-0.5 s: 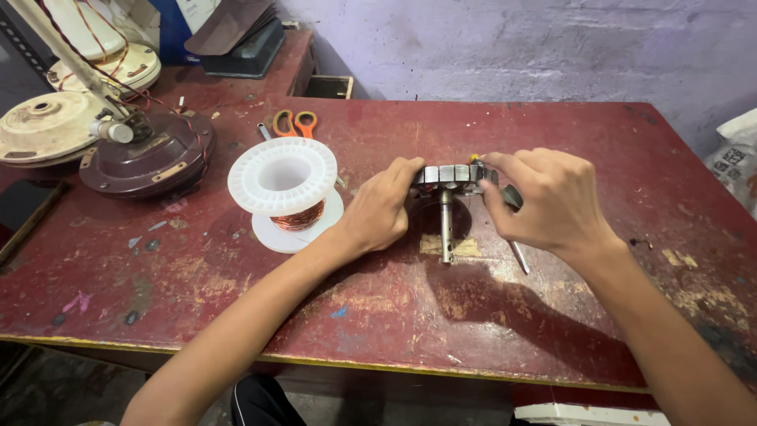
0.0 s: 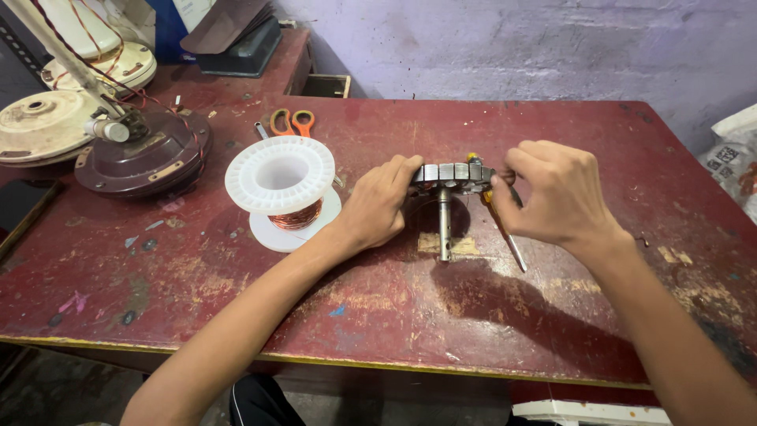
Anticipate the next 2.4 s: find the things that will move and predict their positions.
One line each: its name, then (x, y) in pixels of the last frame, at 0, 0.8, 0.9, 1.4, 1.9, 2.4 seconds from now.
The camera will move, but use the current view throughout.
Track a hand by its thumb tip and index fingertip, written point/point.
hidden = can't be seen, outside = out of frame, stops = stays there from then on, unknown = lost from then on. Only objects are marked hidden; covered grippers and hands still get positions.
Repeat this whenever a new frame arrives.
metal fan motor stator with shaft: (447, 178) (447, 177) (442, 175) (446, 176) (425, 179) (424, 179)
left hand: (402, 195)/(418, 159) (408, 194)/(429, 158) (408, 193)/(427, 158) (404, 196)/(420, 158) (447, 210)/(451, 210) (442, 207)/(434, 222)
right hand: (500, 178)/(513, 177) (477, 151)/(479, 160) (469, 168)/(466, 184) (437, 253)/(440, 251) (476, 222)/(464, 214) (504, 175)/(490, 177)

